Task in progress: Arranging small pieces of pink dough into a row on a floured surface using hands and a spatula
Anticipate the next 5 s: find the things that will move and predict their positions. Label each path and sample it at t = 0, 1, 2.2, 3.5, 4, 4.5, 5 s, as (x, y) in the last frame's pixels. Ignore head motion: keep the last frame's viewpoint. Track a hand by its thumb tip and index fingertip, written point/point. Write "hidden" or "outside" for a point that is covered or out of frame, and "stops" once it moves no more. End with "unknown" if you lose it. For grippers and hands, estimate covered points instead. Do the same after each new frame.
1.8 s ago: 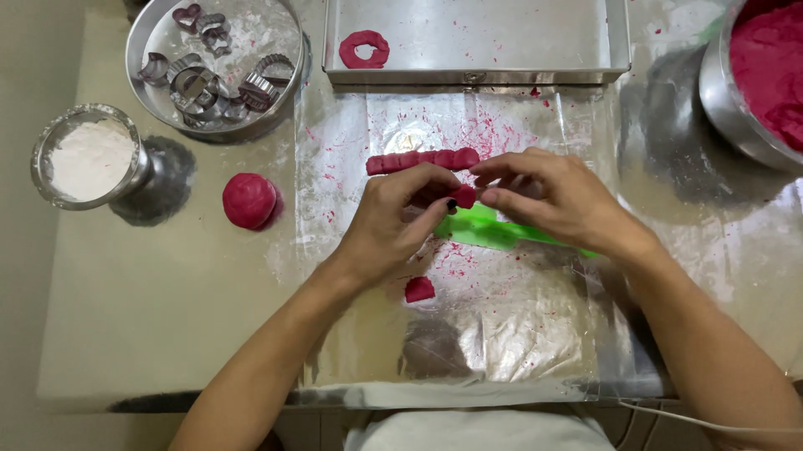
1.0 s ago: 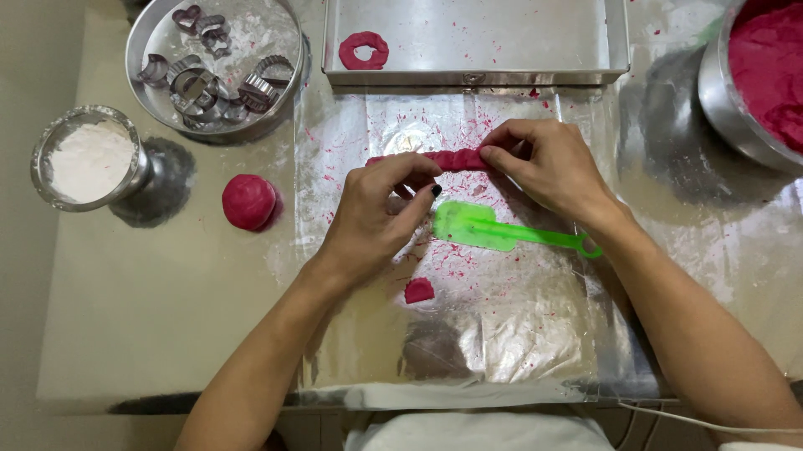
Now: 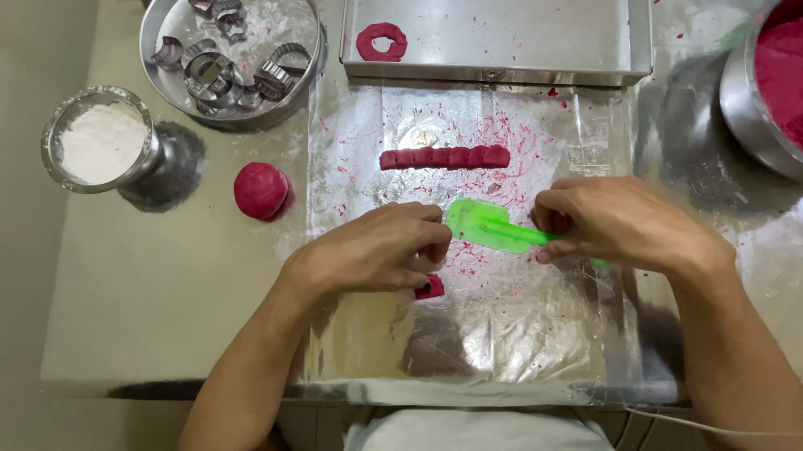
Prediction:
green plastic spatula: (521, 233) (507, 247) (499, 260) (533, 179) (588, 145) (582, 119) (582, 119)
small pink dough piece: (430, 287) (430, 287) (427, 286) (436, 193) (447, 192) (466, 213) (515, 157)
left hand: (417, 276)/(422, 266) (404, 279)/(405, 257) (403, 283)/(402, 261) (429, 189)/(438, 181) (439, 189)/(443, 170) (468, 214)/(468, 181) (446, 189)/(450, 168)
right hand: (547, 261)/(565, 242) (534, 249)/(522, 246) (514, 255)/(509, 254) (561, 186)/(551, 176) (615, 133)/(624, 137) (469, 221)/(467, 202) (514, 160)/(519, 150)

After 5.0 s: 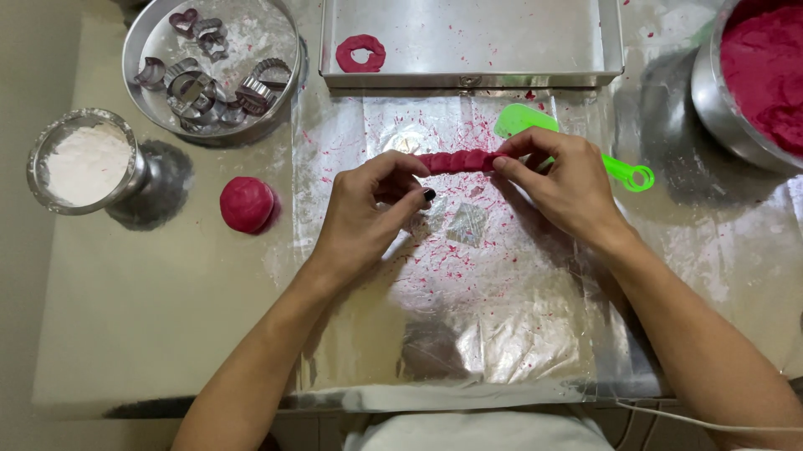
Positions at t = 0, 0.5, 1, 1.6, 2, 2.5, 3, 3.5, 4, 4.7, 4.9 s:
left hand: (427, 195)/(430, 174) (426, 193)/(427, 178) (424, 194)/(425, 177) (423, 194)/(425, 176) (411, 185)/(408, 170) (410, 182)/(406, 170) (395, 178)/(398, 162) (331, 151)/(341, 108) (318, 180)/(334, 160) (326, 174)/(334, 154) (278, 167)/(308, 154)
right hand: (495, 164)/(499, 154) (498, 163)/(501, 155) (500, 158)/(503, 151) (499, 164)/(502, 156) (509, 158)/(499, 145) (503, 169)/(501, 151) (509, 162)/(510, 148) (542, 121)/(551, 134) (551, 117)/(549, 146) (538, 129)/(559, 145) (533, 142)/(540, 148)

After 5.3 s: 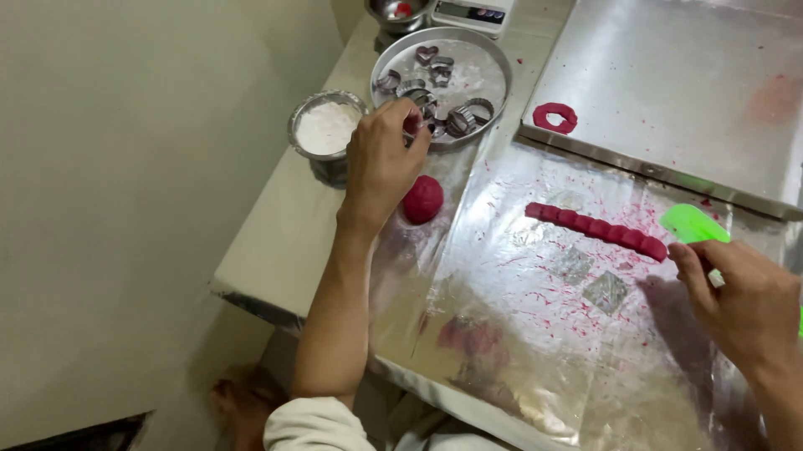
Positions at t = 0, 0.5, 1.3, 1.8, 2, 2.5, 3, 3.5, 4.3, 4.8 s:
small steel bowl of flour: (327, 128) (333, 128) (368, 110) (511, 281) (509, 280) (509, 281) (499, 279) (476, 270) stops
left hand: (423, 128)/(419, 129) (323, 130)/(309, 118) (336, 124)/(329, 78) (484, 243)/(528, 229) (485, 246)/(521, 234) (505, 226)/(520, 209) (487, 240)/(509, 232) (467, 225)/(469, 232) (478, 200)/(487, 172) (480, 200)/(488, 175)
right hand: (674, 247)/(685, 261) (646, 267)/(645, 244) (617, 273)/(619, 255) (545, 334)/(558, 275) (523, 353)/(535, 295) (514, 349)/(523, 286) (511, 345)/(510, 268) (521, 305)/(514, 246) (535, 243)/(538, 204) (523, 249)/(531, 209)

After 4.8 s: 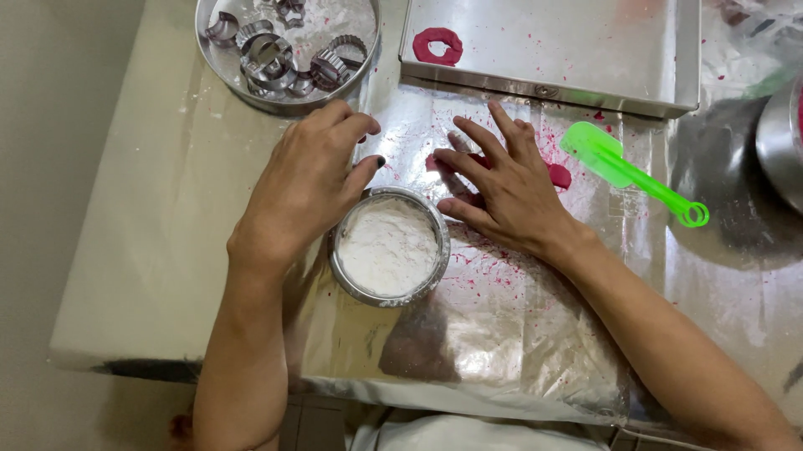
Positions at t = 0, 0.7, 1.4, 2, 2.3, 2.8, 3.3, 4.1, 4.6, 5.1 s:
right hand: (438, 206)/(438, 155) (453, 182)/(437, 156) (447, 182)/(432, 152) (451, 178)/(436, 144) (451, 185)/(436, 164) (436, 244)/(407, 203) (466, 177)/(435, 159) (458, 182)/(433, 156) (457, 184)/(434, 154) (458, 178)/(446, 144)

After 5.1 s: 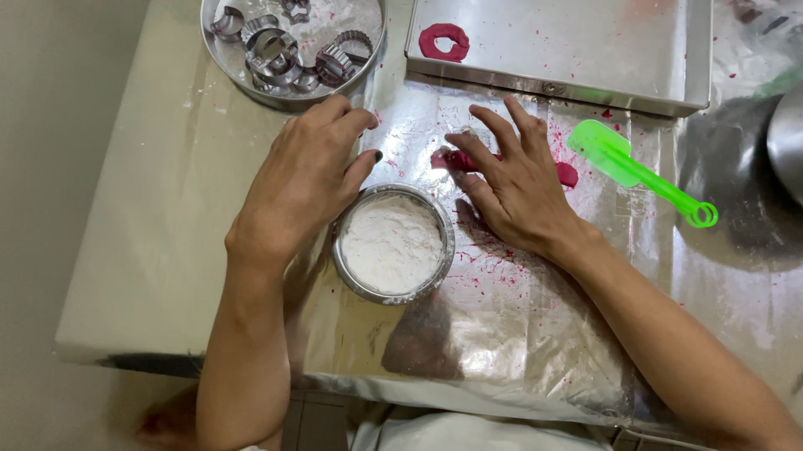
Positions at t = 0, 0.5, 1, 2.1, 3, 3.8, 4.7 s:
right hand: (462, 175)/(450, 141) (427, 260)/(417, 236) (500, 172)/(465, 149) (485, 170)/(462, 152) (444, 261)/(414, 212) (502, 154)/(466, 151) (485, 167)/(457, 141)

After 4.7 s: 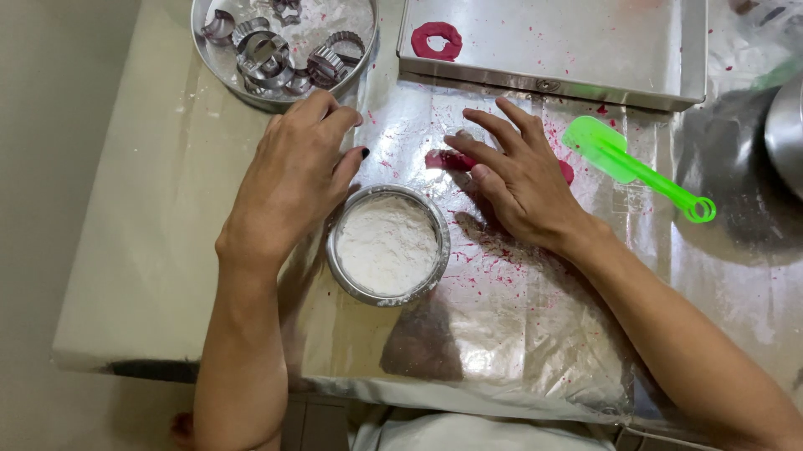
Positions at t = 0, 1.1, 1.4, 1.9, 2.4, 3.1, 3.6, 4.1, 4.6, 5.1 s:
right hand: (478, 166)/(450, 140) (444, 245)/(412, 210) (527, 137)/(487, 144) (515, 149)/(482, 145) (503, 157)/(472, 148) (434, 278)/(430, 254) (519, 169)/(461, 165) (503, 158)/(473, 149) (503, 162)/(478, 144) (447, 282)/(419, 254)

